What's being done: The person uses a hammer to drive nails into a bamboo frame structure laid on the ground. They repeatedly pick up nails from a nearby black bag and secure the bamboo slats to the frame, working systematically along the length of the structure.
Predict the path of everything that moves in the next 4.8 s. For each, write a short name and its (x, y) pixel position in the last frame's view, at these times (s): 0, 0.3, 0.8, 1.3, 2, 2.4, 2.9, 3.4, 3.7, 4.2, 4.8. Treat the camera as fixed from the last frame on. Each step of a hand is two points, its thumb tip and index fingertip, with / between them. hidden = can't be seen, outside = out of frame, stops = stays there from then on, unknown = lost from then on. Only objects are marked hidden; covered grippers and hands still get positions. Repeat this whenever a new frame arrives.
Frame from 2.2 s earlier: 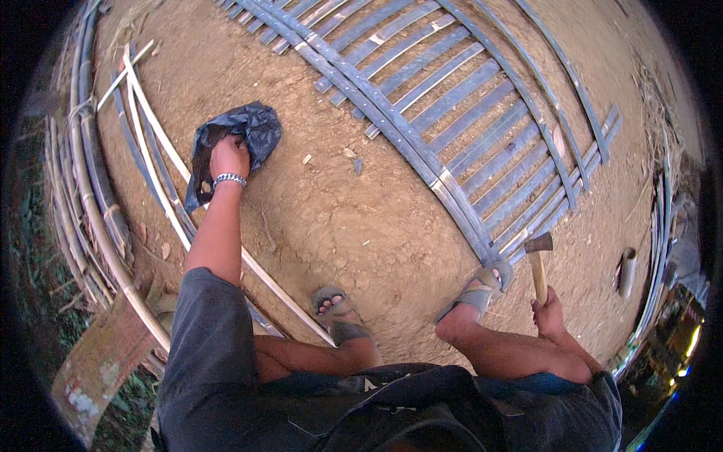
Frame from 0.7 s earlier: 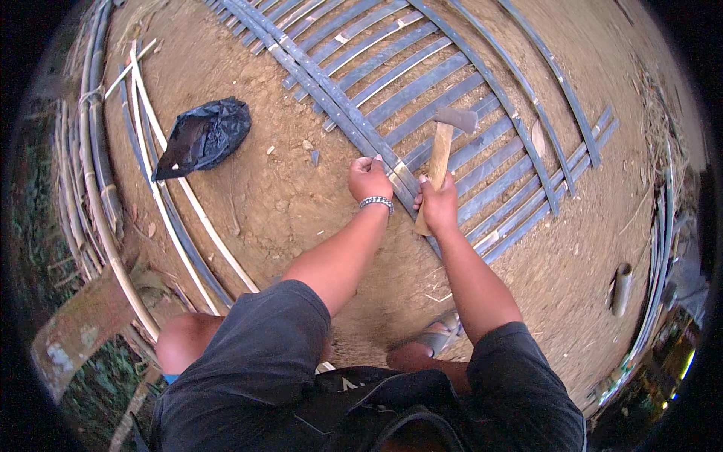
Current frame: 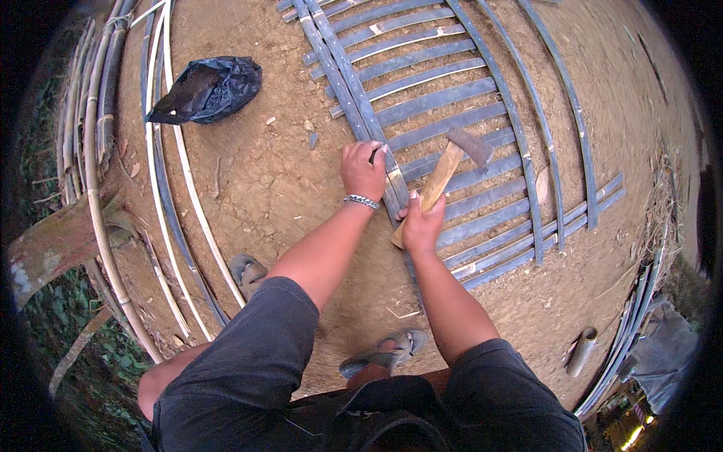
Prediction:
wooden-handled hatchet used as hammer: (445, 172) (447, 171) (444, 169) (423, 174) (416, 168) (425, 166) (422, 163) (457, 178) (430, 173) (434, 169) (437, 161)
left hand: (382, 151)/(379, 147) (386, 155)/(383, 152) (386, 152)/(382, 150) (387, 151)/(383, 152) (388, 153)/(384, 152) (387, 153)/(384, 152) (389, 154)/(384, 152) (433, 204)/(434, 173) (439, 217)/(440, 177) stops
right hand: (414, 193)/(423, 191) (414, 193)/(426, 192) (413, 194)/(423, 192) (430, 213)/(438, 191) (433, 205)/(436, 180) (434, 203)/(437, 177) (435, 203)/(439, 180) (461, 223)/(467, 200) (449, 210)/(451, 187) (444, 197)/(440, 172) (450, 195)/(446, 168)

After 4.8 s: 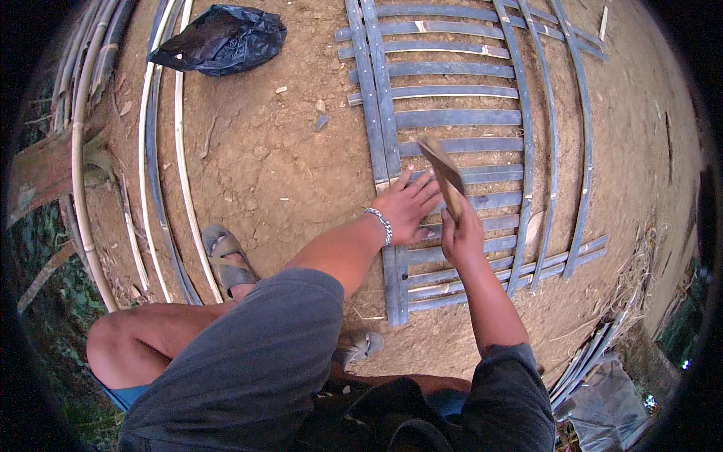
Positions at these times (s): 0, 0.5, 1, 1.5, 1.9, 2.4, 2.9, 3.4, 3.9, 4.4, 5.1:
wooden-handled hatchet used as hammer: (445, 179) (424, 176) (466, 165) (457, 195) (457, 192) (459, 194) (451, 194) (451, 193) (448, 192) stops
small metal nail: hidden hidden hidden hidden hidden hidden hidden (287, 88) (371, 156) (371, 147) (379, 149)
left hand: (431, 232)/(444, 191) (430, 234)/(442, 194) (436, 228)/(445, 190) (381, 159)/(371, 143) (393, 152)/(384, 145) (241, 34)/(238, 32) (238, 39)/(235, 38) (283, 83)/(281, 84) (373, 154)/(370, 145) (374, 149)/(370, 147) (380, 152)/(375, 149)
right hand: (447, 216)/(453, 190) (447, 211)/(449, 191) (454, 207)/(462, 193) (430, 202)/(431, 204) (430, 201)/(432, 203) (429, 203)/(432, 204) (423, 203)/(427, 205) (422, 201)/(425, 204) (418, 199)/(422, 203) stops

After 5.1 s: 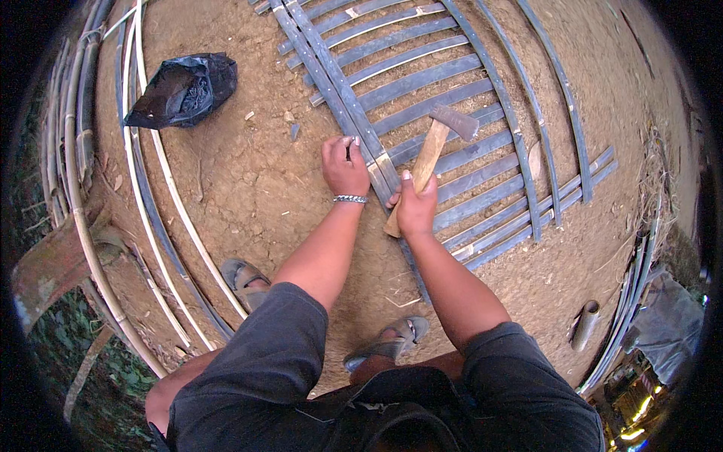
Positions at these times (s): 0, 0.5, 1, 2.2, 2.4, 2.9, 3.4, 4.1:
wooden-handled hatchet used as hammer: (433, 150) (433, 149) (418, 142) (400, 142) (399, 142) (398, 150) (396, 140) (445, 139)
right hand: (404, 172)/(411, 174) (405, 173)/(412, 174) (407, 182)/(415, 172) (429, 179)/(425, 155) (428, 176)/(424, 153) (430, 180)/(426, 158) (426, 176)/(418, 147) (460, 184)/(465, 159)

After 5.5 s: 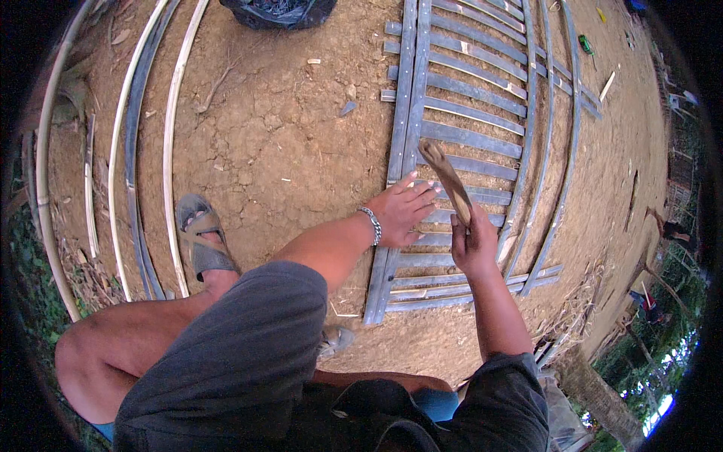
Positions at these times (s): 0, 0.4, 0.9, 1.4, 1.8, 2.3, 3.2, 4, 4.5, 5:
wooden-handled hatchet used as hammer: (447, 181) (435, 180) (437, 176) (442, 176) (427, 176) (420, 155) (419, 165) (421, 175) (421, 188) (434, 181)
right hand: (452, 218)/(461, 191) (448, 214)/(453, 192) (451, 214)/(455, 187) (451, 212)/(456, 185) (448, 211)/(450, 184) (448, 203)/(451, 169) (460, 204)/(452, 174) (453, 212)/(448, 183) (450, 212)/(447, 181) (459, 213)/(456, 189)

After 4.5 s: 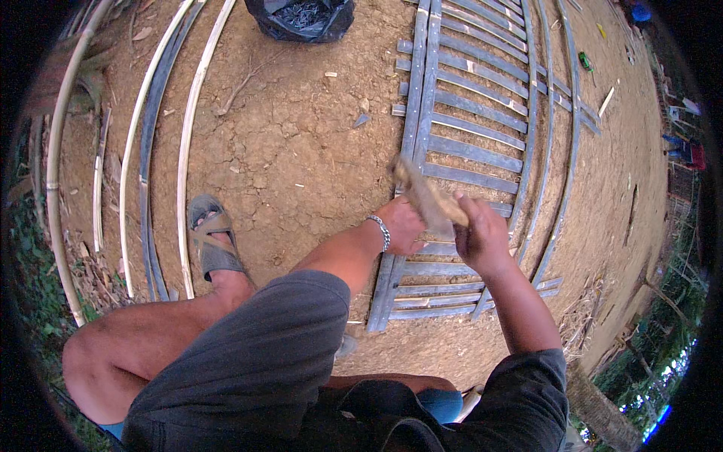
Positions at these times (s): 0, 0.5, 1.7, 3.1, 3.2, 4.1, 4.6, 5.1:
wooden-handled hatchet used as hammer: (429, 198) (440, 193) (490, 186) (427, 346) (424, 351) (409, 271) (380, 235) (404, 205)
slatted bamboo frame: (479, 144) (479, 144) (479, 144) (487, 150) (491, 156) (490, 146) stops
left hand: (425, 245)/(433, 215) (427, 245)/(436, 216) (425, 244)/(440, 212) (394, 147)/(388, 140) (399, 151)/(394, 143) (446, 126)/(459, 101) (447, 138)/(460, 113) (446, 137)/(461, 116)
right hand: (455, 221)/(453, 192) (463, 225)/(461, 201) (471, 213)/(486, 192) (404, 356)/(411, 353) (402, 361)/(409, 356) (406, 308)/(420, 288) (407, 260)/(418, 227) (426, 248)/(426, 221)

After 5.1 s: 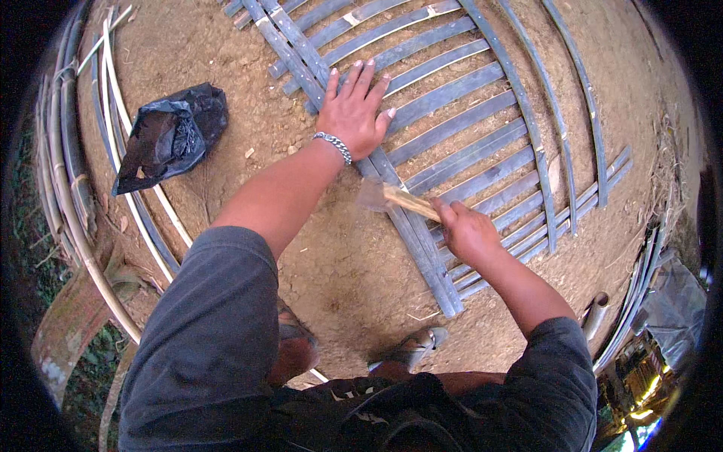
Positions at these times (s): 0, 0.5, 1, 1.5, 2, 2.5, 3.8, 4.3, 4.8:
wooden-handled hatchet used as hammer: (403, 200) (385, 233) (406, 197) (522, 320) (494, 317) (484, 313) stops
left hand: (390, 109)/(386, 75) (384, 111)/(382, 78) (386, 104)/(383, 72) (355, 120)/(334, 95) (359, 143)/(360, 140) (356, 141)/(356, 136) (358, 136)/(348, 130) (359, 141)/(350, 137) (364, 141)/(364, 138)
right hand: (450, 226)/(434, 200) (442, 233)/(426, 211) (455, 221)/(444, 202) (505, 345)/(517, 337) (473, 336)/(480, 331) (465, 334)/(472, 329) stops

